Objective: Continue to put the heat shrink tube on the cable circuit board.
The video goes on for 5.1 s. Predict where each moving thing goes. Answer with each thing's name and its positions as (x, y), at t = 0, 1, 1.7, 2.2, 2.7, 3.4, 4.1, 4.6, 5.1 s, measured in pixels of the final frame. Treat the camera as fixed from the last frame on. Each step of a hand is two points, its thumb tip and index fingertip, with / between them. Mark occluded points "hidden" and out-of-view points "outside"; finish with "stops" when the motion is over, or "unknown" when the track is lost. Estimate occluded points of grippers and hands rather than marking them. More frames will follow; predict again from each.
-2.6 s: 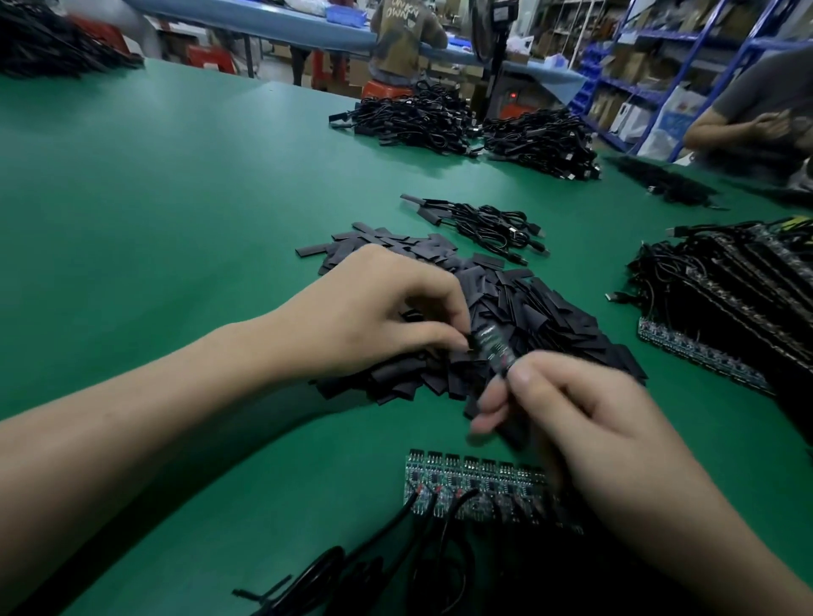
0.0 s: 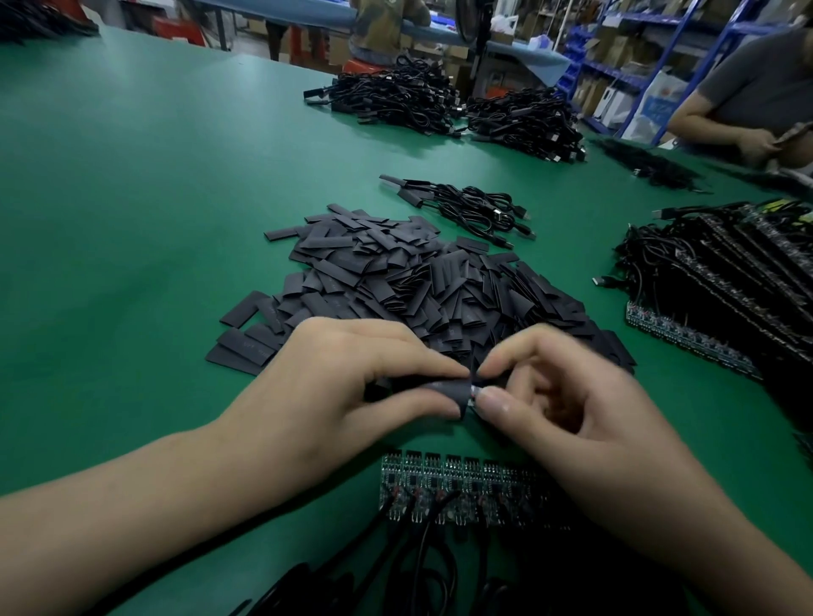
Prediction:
black cable with small circuit board: (475, 398) (466, 380) (462, 397) (507, 424) (518, 149) (434, 175) (434, 175) (434, 175) hidden
black heat shrink tube: (445, 392) (447, 360) (442, 349) (480, 406) (455, 143) (393, 168) stops
circuit board strip with black cables: (467, 492) (467, 492) (467, 492) (467, 492) (467, 492) (475, 458) (497, 457) (502, 465) (494, 476)
black cable with small circuit board: (391, 486) (391, 486) (391, 486) (391, 486) (391, 486) (426, 438) (451, 427) (457, 426) (485, 354)
left hand: (467, 403)/(459, 387) (451, 370)/(459, 328) (470, 375)/(449, 284) (454, 343)/(421, 258) (478, 367)/(415, 375) (463, 487)/(450, 422) (474, 428)/(473, 421) (477, 424)/(475, 424) (477, 319)/(477, 332)
right hand: (483, 399)/(480, 387) (481, 397)/(471, 397) (461, 427)/(475, 425) (495, 464)/(500, 437) (525, 156)/(527, 161) (460, 429)/(457, 436) (474, 429)/(467, 442) (476, 438)/(468, 443) (434, 388)/(419, 400)

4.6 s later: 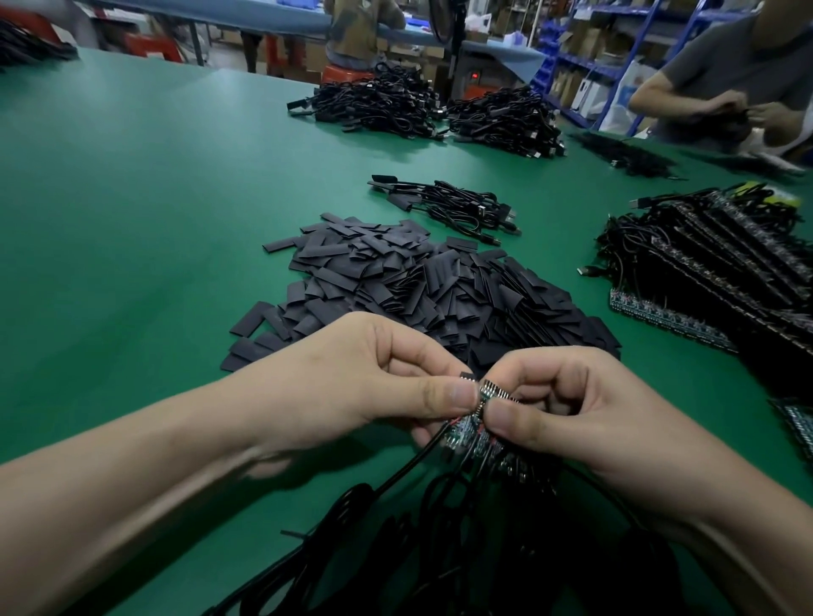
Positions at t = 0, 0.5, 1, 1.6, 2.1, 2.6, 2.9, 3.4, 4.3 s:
black cable with small circuit board: (460, 413) (480, 345) (547, 297) (483, 365) (476, 372) (479, 373) (478, 384) (489, 372) (488, 367)
black heat shrink tube: hidden hidden (380, 366) (429, 353) (439, 367) (441, 366) (446, 378) (447, 369) (450, 362)
left hand: (478, 406)/(476, 407) (472, 313)/(472, 325) (390, 386)/(386, 351) (440, 370)/(443, 339) (446, 376)/(443, 356) (453, 375)/(442, 369) (449, 383)/(449, 369) (457, 378)/(460, 349) (465, 369)/(475, 340)
right hand: (478, 419)/(471, 425) (438, 375)/(425, 389) (566, 277)/(525, 332) (497, 346)/(472, 398) (492, 357)/(477, 410) (487, 366)/(480, 414) (481, 370)/(476, 418) (492, 376)/(487, 360) (498, 379)/(499, 380)

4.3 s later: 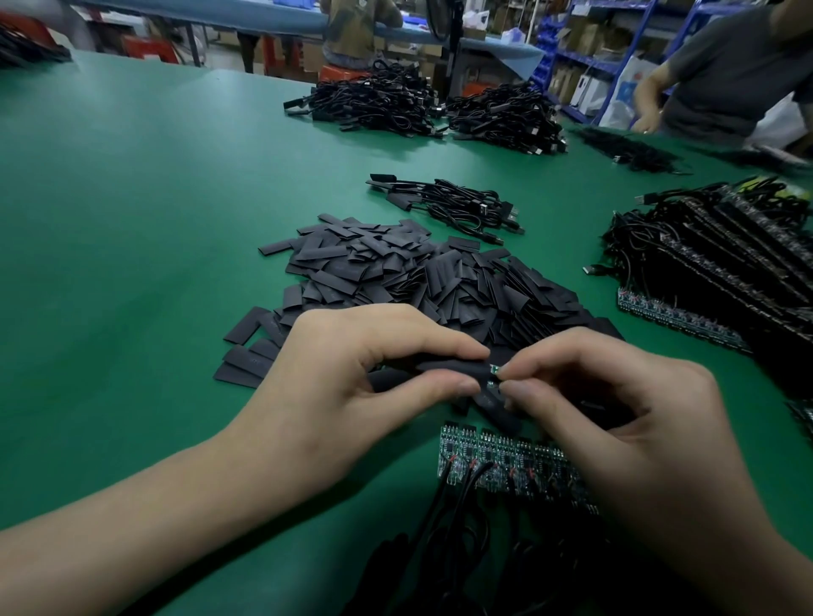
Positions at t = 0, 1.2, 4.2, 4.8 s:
black cable with small circuit board: (494, 373) (483, 376) (489, 369) (474, 382)
black heat shrink tube: (455, 371) (445, 376) (460, 349) (458, 358)
left hand: (471, 378)/(481, 347) (469, 389)/(472, 354) (473, 373)/(466, 332) (463, 392)/(480, 335)
right hand: (507, 388)/(508, 390) (494, 391)/(494, 393) (489, 384)/(478, 386) (466, 393)/(461, 415)

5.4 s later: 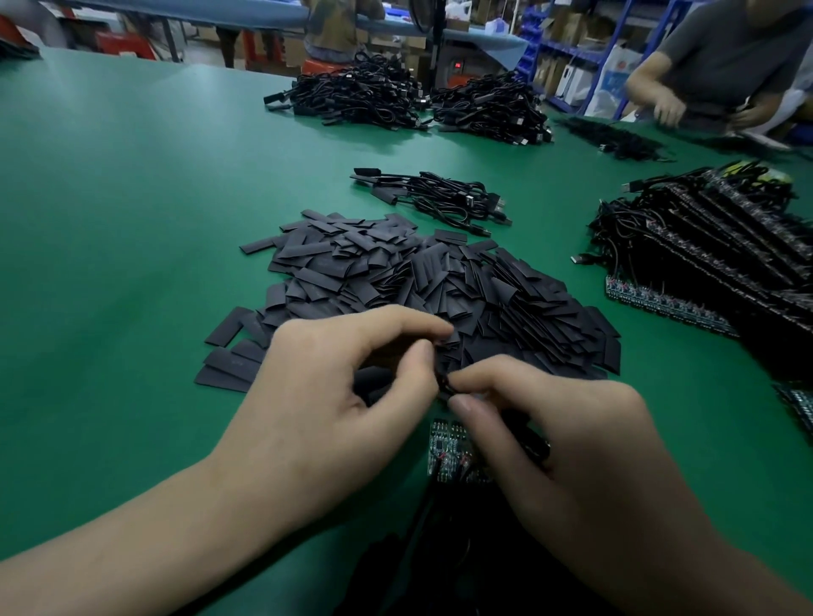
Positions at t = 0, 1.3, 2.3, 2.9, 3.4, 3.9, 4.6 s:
circuit board strip with black cables: (460, 455) (460, 455) (500, 429) (490, 428) (492, 421) (485, 446) (485, 446)
black cable with small circuit board: (447, 386) (465, 137) (415, 155) (415, 155) hidden hidden hidden
black heat shrink tube: (438, 368) (411, 119) (369, 167) stops
black cable with small circuit board: (437, 450) (437, 450) (444, 407) (440, 408) (438, 401) (422, 309) (503, 322)
left hand: (433, 346)/(456, 330) (517, 441)/(464, 385) (478, 440)/(466, 398) (459, 425)/(458, 408) (472, 415)/(455, 400) (443, 317)/(424, 299) (381, 344)/(394, 320)
right hand: (441, 415)/(427, 414) (462, 139)/(467, 137) (459, 415)/(458, 410) (461, 412)/(458, 426) (455, 409)/(451, 424) (416, 406)/(397, 371) (520, 323)/(504, 356)

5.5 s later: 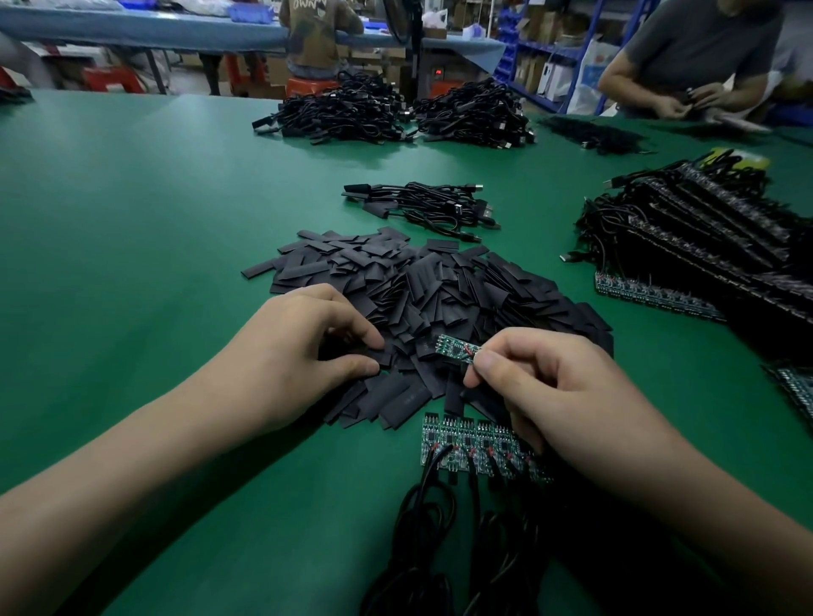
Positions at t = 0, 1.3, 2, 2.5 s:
black cable with small circuit board: (460, 351) (470, 371) (472, 378) (478, 378)
black heat shrink tube: (373, 354) (420, 363) (422, 377) (433, 378)
left hand: (380, 368)/(385, 348) (435, 380)/(433, 350) (430, 389)/(442, 359) (440, 389)/(448, 365)
right hand: (473, 351)/(462, 384) (487, 372)/(498, 422) stops

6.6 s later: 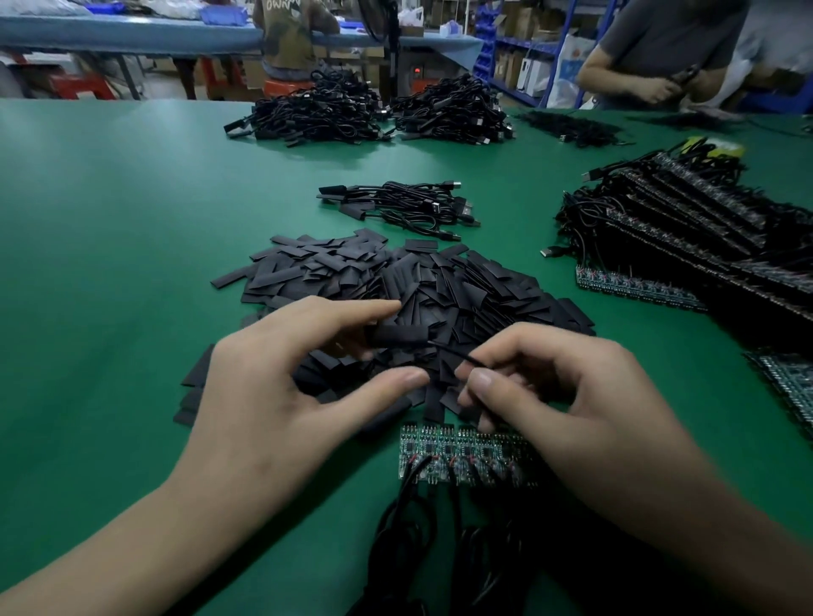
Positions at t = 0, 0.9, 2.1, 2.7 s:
circuit board strip with black cables: (465, 456) (455, 456) (470, 430) (465, 443)
black cable with small circuit board: (451, 349) (423, 167) (383, 187) (383, 187)
black heat shrink tube: (398, 335) (383, 171) (345, 183) (345, 183)
left hand: (441, 383)/(415, 312) (494, 515)/(434, 398) (463, 453)/(443, 401) (447, 447)/(451, 386)
right hand: (460, 383)/(454, 387) (414, 168)/(418, 168) (435, 418)/(440, 428) (437, 428)/(447, 444)

